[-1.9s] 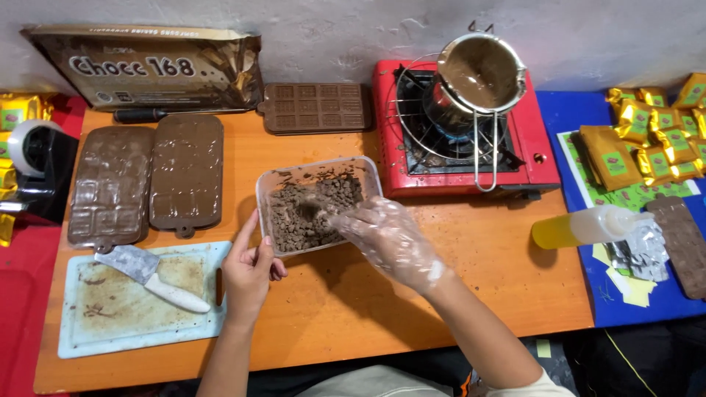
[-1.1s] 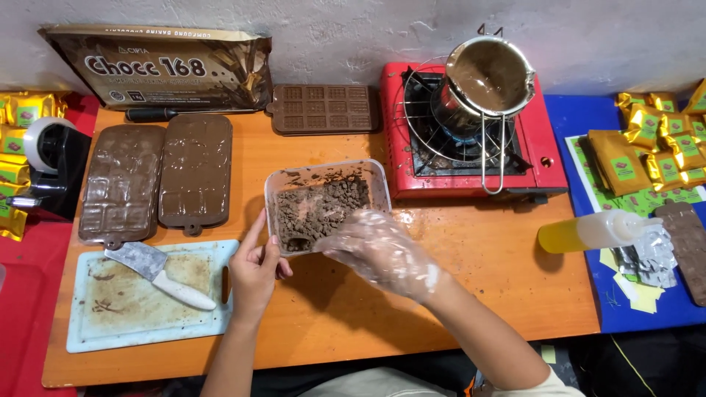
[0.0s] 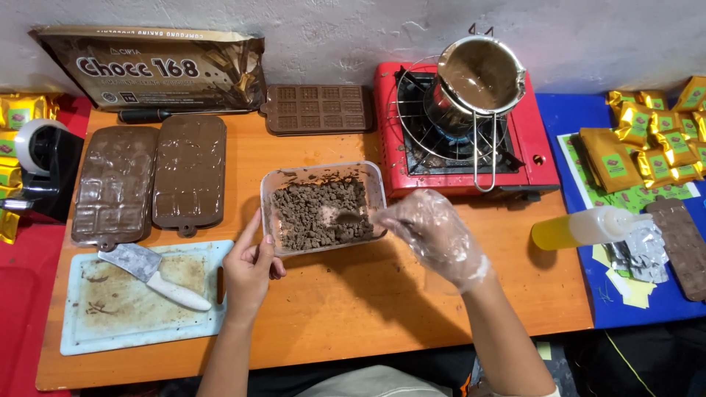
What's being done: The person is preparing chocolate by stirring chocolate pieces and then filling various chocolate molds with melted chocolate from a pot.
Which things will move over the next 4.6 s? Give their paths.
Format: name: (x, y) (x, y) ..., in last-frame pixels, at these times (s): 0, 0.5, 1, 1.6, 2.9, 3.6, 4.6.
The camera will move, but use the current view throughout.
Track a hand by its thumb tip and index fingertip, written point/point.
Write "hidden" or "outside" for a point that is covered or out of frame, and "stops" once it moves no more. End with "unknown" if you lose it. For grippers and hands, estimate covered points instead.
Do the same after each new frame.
clear plastic container of chocolate pieces: (322, 208) (322, 207) (321, 206) (323, 206) (323, 182) stops
metal spoon: (366, 218) (352, 237) (326, 219) (378, 220) (343, 206) (349, 175) (308, 186)
left hand: (269, 241)/(258, 212) (271, 240)/(258, 211) (271, 241)/(257, 212) (272, 241)/(258, 212) (268, 206)/(263, 182) stops
right hand: (377, 224)/(369, 221) (362, 235)/(358, 235) (337, 229)/(336, 223) (383, 222)/(380, 216) (360, 208)/(356, 202) (365, 194)/(358, 183) (325, 202)/(318, 192)

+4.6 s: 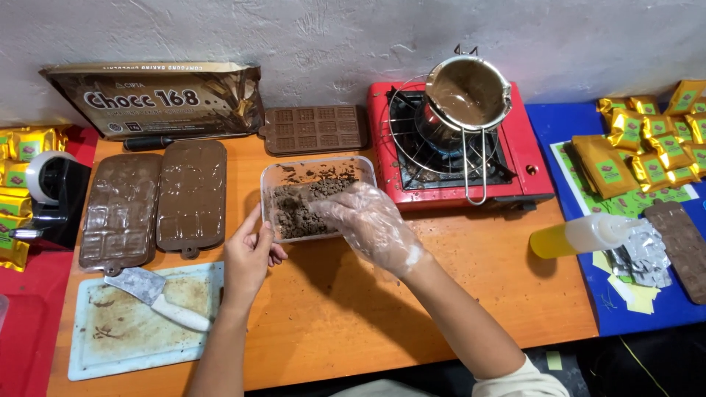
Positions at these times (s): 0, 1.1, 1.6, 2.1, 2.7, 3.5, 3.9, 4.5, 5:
clear plastic container of chocolate pieces: (318, 198) (319, 197) (320, 198) (321, 191) (324, 178) stops
metal spoon: (306, 205) (300, 232) (338, 221) (352, 201) (361, 192) stops
left hand: (267, 226)/(259, 205) (268, 226)/(260, 204) (269, 225)/(260, 204) (267, 218)/(257, 196) (269, 201)/(259, 182) (269, 199)/(263, 181) stops
right hand: (320, 222)/(313, 212) (314, 234)/(309, 228) (349, 230)/(349, 231) (366, 214)/(362, 202) (485, 268)/(517, 222) (524, 211)/(534, 205) stops

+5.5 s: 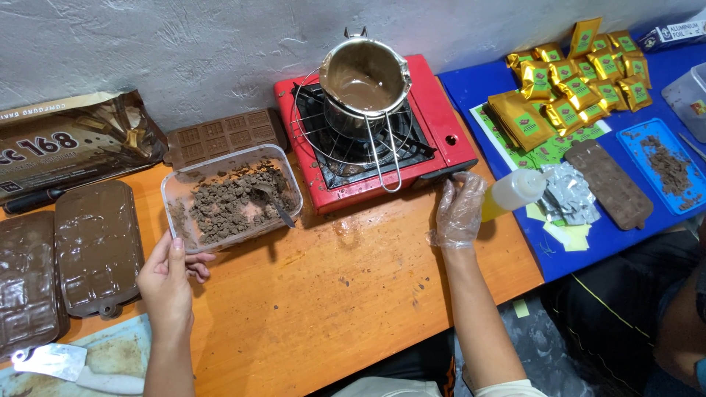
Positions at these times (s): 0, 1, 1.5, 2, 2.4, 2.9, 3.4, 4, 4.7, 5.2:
clear plastic container of chocolate pieces: (233, 198) (236, 197) (236, 197) (236, 197) (236, 197) (236, 197) (236, 197) (236, 197) (244, 215) (242, 215)
metal spoon: (277, 205) (277, 205) (277, 205) (277, 205) (277, 205) (277, 205) (277, 205) (277, 205) (279, 207) (249, 233)
empty brown silicone chocolate mold: (226, 137) (226, 137) (224, 138) (216, 100) (194, 145) (284, 304) (285, 297) stops
left hand: (180, 241)/(174, 224) (154, 187)/(157, 177) (172, 163)/(164, 162) (171, 82)/(177, 83) (101, 149)/(121, 136) (216, 320)/(222, 307) (245, 324)/(243, 290) (202, 272)/(191, 269) (191, 258)/(185, 243) (197, 261)/(195, 246)
right hand: (451, 183)/(456, 180) (445, 182)/(453, 182) (443, 183)/(449, 187) (445, 185)/(450, 189) (441, 224)/(420, 234) (334, 277)/(326, 259) (269, 344)/(258, 306) (321, 260)/(316, 251) (299, 228)/(285, 216) (280, 250)/(262, 241)

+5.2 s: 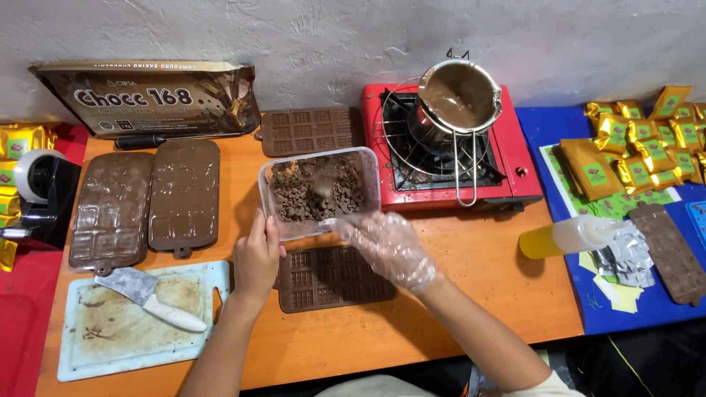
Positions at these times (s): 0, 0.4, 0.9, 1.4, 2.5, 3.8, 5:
clear plastic container of chocolate pieces: (319, 193) (320, 196) (321, 196) (320, 194) (311, 191) (312, 183) (310, 176)
metal spoon: (329, 210) (306, 219) (315, 200) (331, 203) (354, 201) (376, 202) (493, 119)
left hand: (273, 224)/(271, 211) (274, 223)/(273, 214) (274, 223)/(270, 212) (272, 225)/(273, 216) (266, 224)/(260, 207) (253, 201)/(253, 188) (259, 196)/(264, 189)
right hand: (354, 231)/(342, 218) (335, 232)/(318, 221) (335, 220)/(315, 206) (355, 228)/(339, 218) (380, 217)/(358, 207) (427, 198)/(404, 200) (529, 130)/(525, 115)

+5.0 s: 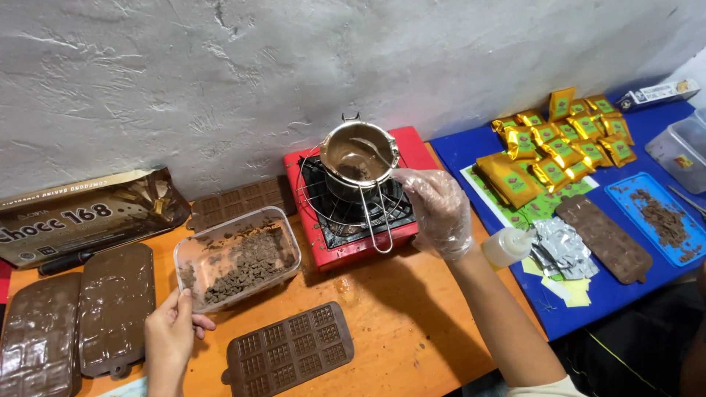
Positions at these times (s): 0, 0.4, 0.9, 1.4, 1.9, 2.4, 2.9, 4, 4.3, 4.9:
metal spoon: (383, 173) (379, 180) (387, 158) (387, 176) (391, 174) (266, 275) (271, 271) (277, 255) (276, 265) (264, 274)
left hand: (187, 293)/(194, 283) (186, 298)/(186, 285) (185, 298)/(180, 282) (186, 298)/(183, 283) (186, 297)/(186, 281) (178, 298)/(172, 280) (184, 299)/(176, 281) (178, 300)/(173, 277) (181, 298)/(175, 278) (184, 298)/(179, 279)
right hand: (407, 181)/(398, 169) (408, 181)/(396, 177) (437, 165)/(420, 162) (417, 195)/(410, 184) (421, 193)/(413, 182) (304, 280)/(294, 278) (294, 288)/(285, 279) (292, 253)/(290, 250) (295, 253)/(286, 260) (290, 261)/(277, 264)

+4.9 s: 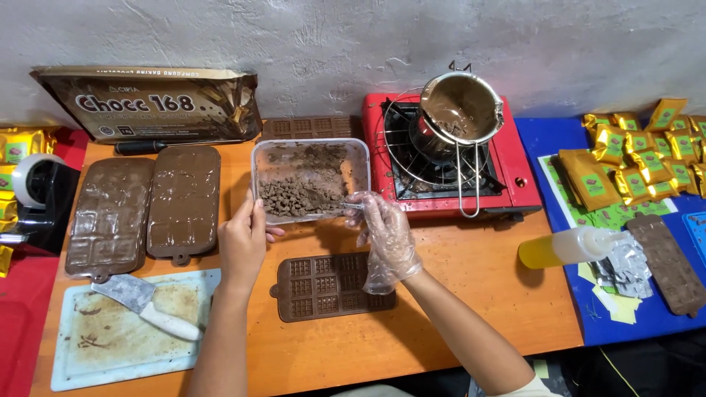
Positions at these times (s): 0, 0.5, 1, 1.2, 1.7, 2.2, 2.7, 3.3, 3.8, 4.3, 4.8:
metal spoon: (340, 204) (362, 184) (515, 118) (524, 117) (507, 136) (498, 134) (358, 187) (354, 203) (371, 200) (439, 154) (528, 117)
right hand: (369, 198)/(353, 198) (416, 191)/(396, 186) (588, 139)/(556, 131) (564, 147)/(546, 131) (533, 165)/(531, 148) (538, 179)/(526, 159) (379, 218)/(367, 198) (381, 196)/(365, 204) (413, 206)/(393, 206) (505, 174)/(479, 165) (562, 145)/(550, 135)

